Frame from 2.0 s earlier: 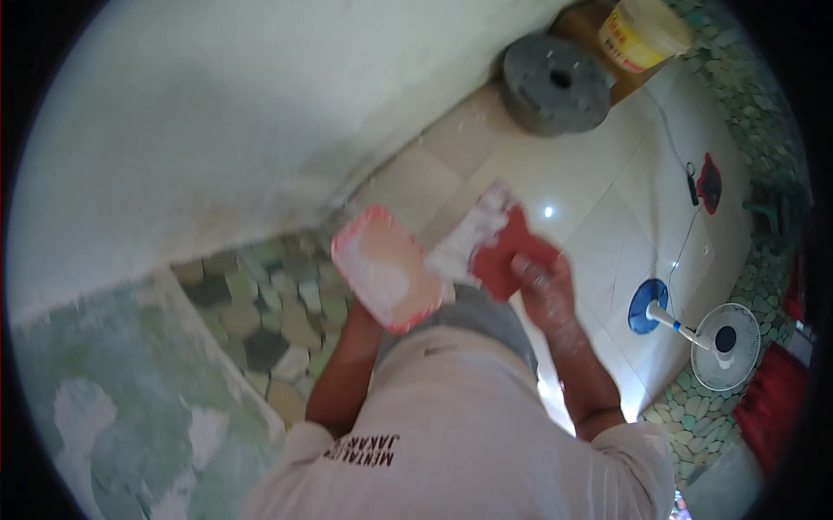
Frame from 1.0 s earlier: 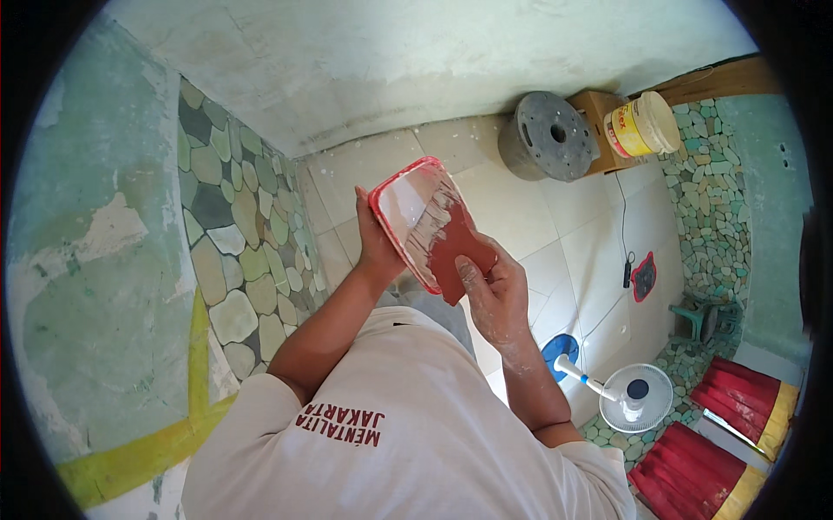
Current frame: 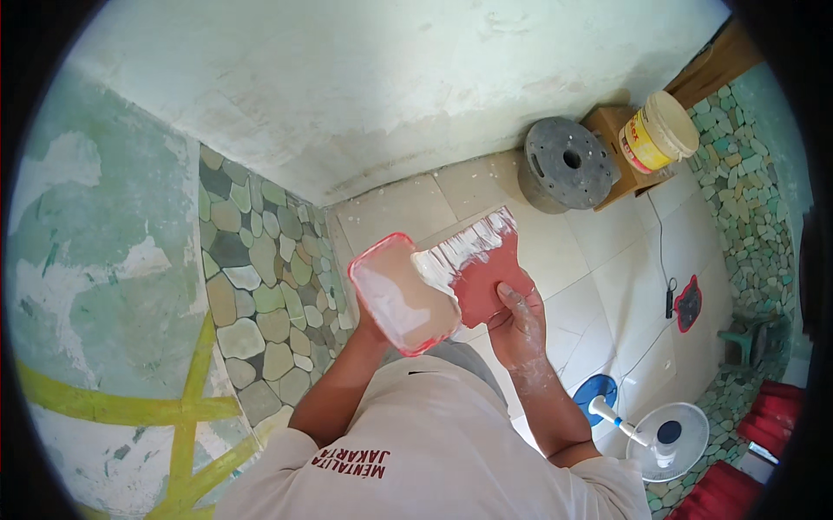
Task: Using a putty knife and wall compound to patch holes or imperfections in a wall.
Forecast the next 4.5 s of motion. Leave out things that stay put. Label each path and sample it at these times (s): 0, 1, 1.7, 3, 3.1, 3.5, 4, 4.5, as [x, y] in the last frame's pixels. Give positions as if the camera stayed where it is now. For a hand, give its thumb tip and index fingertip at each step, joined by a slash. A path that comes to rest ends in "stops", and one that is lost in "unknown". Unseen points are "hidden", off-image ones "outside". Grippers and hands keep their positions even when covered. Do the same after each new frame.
red plastic tub of wall compound: [401, 296] [310, 229] [332, 186] [331, 186] [333, 187] [331, 189] [332, 196] [316, 208]
red putty knife: [479, 268] [364, 176] [417, 161] [408, 127] [399, 128] [418, 141] [382, 134] [410, 124]
left hand: [371, 269]/[402, 253] [297, 211]/[322, 203] [328, 165]/[354, 169] [319, 166]/[351, 175] [323, 167]/[353, 176] [322, 170]/[351, 178] [320, 177]/[351, 184] [301, 190]/[337, 194]
right hand: [504, 284]/[499, 260] [377, 187]/[377, 174] [418, 168]/[422, 164] [402, 140]/[409, 132] [393, 141]/[400, 132] [412, 149]/[416, 145] [383, 146]/[387, 138] [411, 125]/[411, 122]

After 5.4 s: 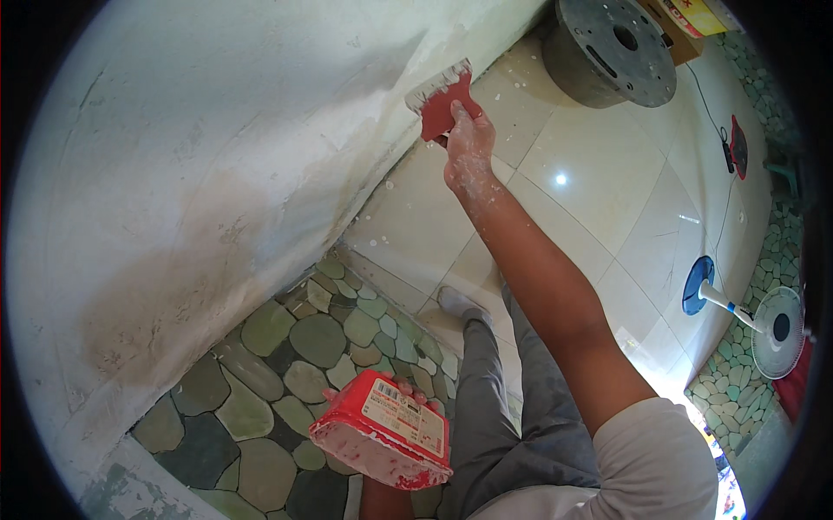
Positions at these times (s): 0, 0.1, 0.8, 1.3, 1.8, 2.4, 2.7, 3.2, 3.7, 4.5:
red plastic tub of wall compound: [383, 430] [386, 432] [377, 423] [423, 425] [668, 452] hidden hidden hidden hidden [741, 445]
red putty knife: [444, 101] [447, 101] [463, 223] [605, 424] hidden hidden hidden hidden hidden hidden
left hand: [322, 396]/[391, 379] [323, 395]/[394, 380] [335, 401]/[375, 363] [379, 408]/[421, 376] [641, 478]/[702, 412] unknown
right hand: [452, 98]/[448, 92] [450, 102]/[445, 97] [482, 228]/[472, 217] [630, 430]/[620, 387] unknown

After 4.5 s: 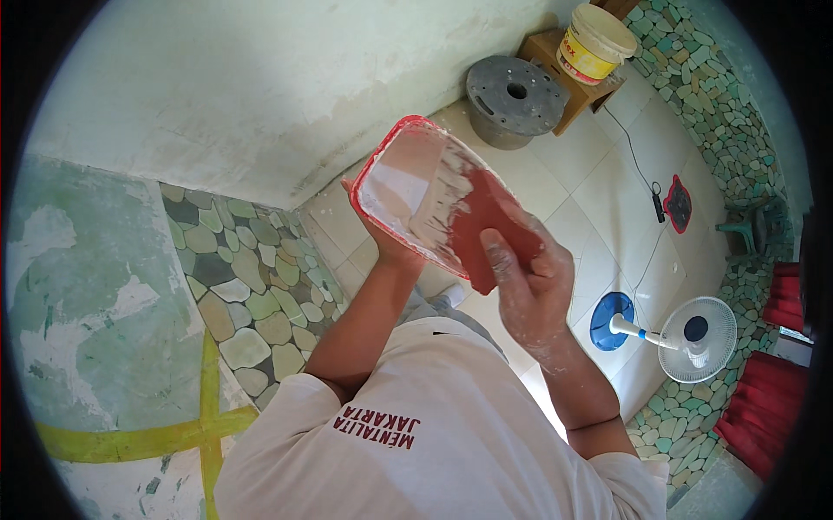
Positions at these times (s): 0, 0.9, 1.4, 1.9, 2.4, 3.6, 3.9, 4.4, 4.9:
red plastic tub of wall compound: [416, 188] [390, 204] [346, 245] [275, 251] [255, 222] [259, 180] [255, 187] [256, 194] [259, 201]
red putty knife: [478, 216] [441, 211] [396, 202] [295, 203] [280, 161] [352, 133] [331, 131] [331, 142] [288, 149]
left hand: [361, 185]/[406, 159] [331, 208]/[403, 164] [289, 235]/[341, 200] [241, 240]/[266, 218] [236, 201]/[259, 182] [235, 166]/[271, 156] [232, 176]/[267, 166] [237, 183]/[268, 174] unknown
right hand: [491, 238]/[493, 200] [476, 220]/[473, 196] [423, 210]/[423, 186] [301, 206]/[316, 179] [287, 165]/[293, 150] [347, 138]/[350, 133] [320, 138]/[327, 131] [327, 150]/[332, 140] [294, 160]/[295, 147]

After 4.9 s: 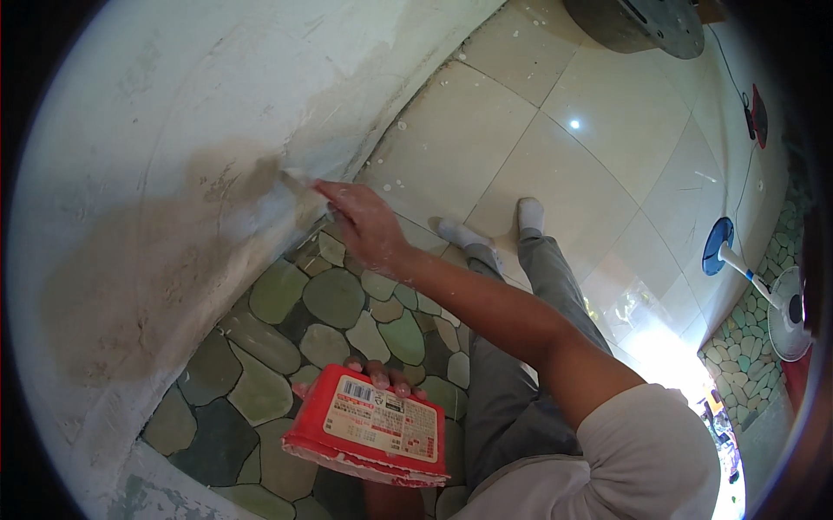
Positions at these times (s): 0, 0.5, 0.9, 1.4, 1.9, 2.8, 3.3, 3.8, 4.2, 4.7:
red plastic tub of wall compound: [360, 423] [371, 422] [382, 416] [392, 417] [403, 426] [367, 382] [390, 451] [599, 488] [719, 388] hidden
red putty knife: [310, 185] [314, 138] [361, 145] [399, 128] [297, 161] [503, 277] [632, 473] hidden hidden hidden
right hand: [337, 201]/[325, 172] [320, 164]/[321, 135] [356, 161]/[350, 153] [403, 123]/[398, 117] [303, 198]/[292, 171] [527, 291]/[523, 269] [656, 492]/[676, 441] unknown

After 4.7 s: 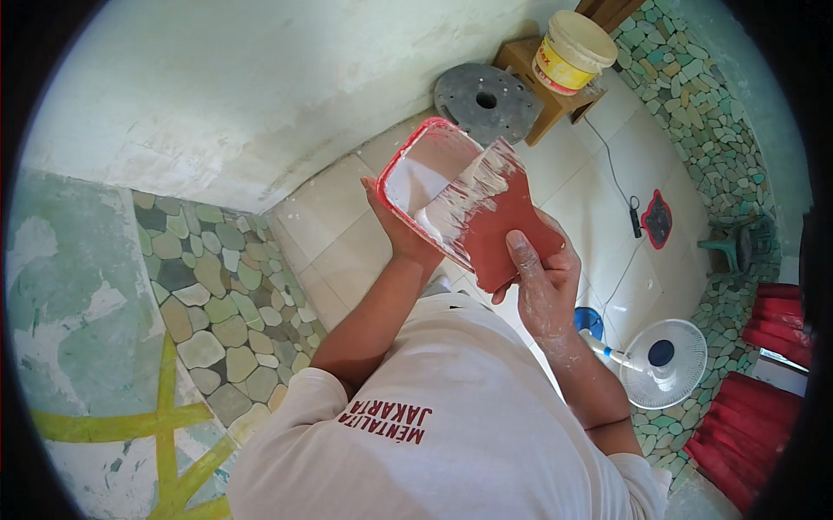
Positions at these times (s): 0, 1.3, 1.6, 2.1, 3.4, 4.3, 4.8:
red plastic tub of wall compound: [429, 179] [378, 102] hidden hidden [297, 246] [221, 246] [228, 259]
red putty knife: [488, 214] [413, 58] [416, 40] [389, 65] [262, 184] [188, 191] [204, 206]
left hand: [356, 181]/[413, 146] [332, 119]/[359, 80] unknown
right hand: [518, 232]/[515, 204] [437, 52]/[426, 47] [434, 37]/[417, 35] [407, 50]/[386, 54] [272, 164]/[261, 168] [196, 183]/[190, 181] [212, 206]/[209, 196]

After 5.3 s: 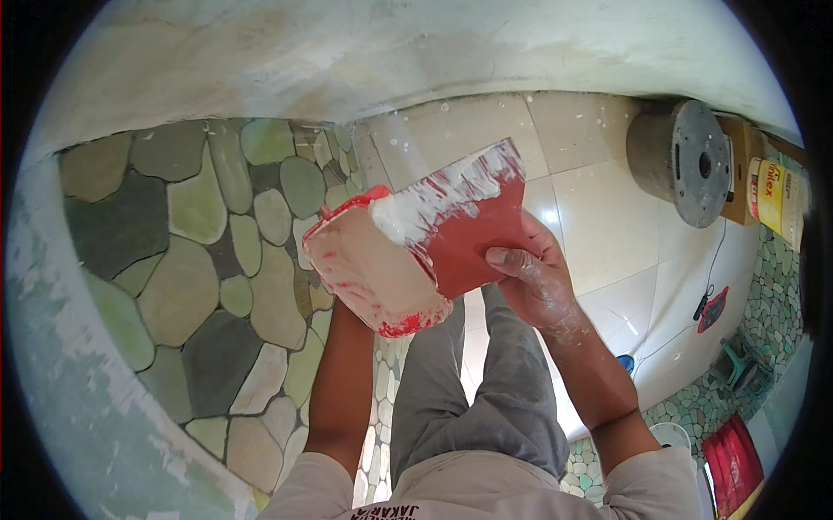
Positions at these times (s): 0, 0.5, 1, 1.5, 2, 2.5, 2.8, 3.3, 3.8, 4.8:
red plastic tub of wall compound: [376, 264] [377, 226] [360, 235] [347, 236] [341, 245] [340, 248] [357, 251] [382, 274] [376, 333] [384, 362]
red putty knife: [462, 218] [454, 192] [434, 204] [412, 193] [425, 133] [414, 113] [410, 81] [412, 85] [393, 85] [397, 70]
left hand: [396, 239]/[400, 218] [359, 195]/[390, 179] [318, 202]/[355, 185] [309, 218]/[346, 197] [313, 221]/[341, 200] [308, 226]/[341, 203] [324, 222]/[364, 204] [345, 225]/[406, 226] [339, 296]/[388, 287] [343, 323]/[401, 318]
right hand: [493, 254]/[481, 203] [475, 216]/[471, 179] [455, 227]/[452, 192] [427, 213]/[426, 182] [432, 146]/[431, 129] [423, 117]/[419, 106] [410, 80]/[405, 74] [415, 83]/[409, 80] [395, 83]/[386, 79] [406, 63]/[390, 64]

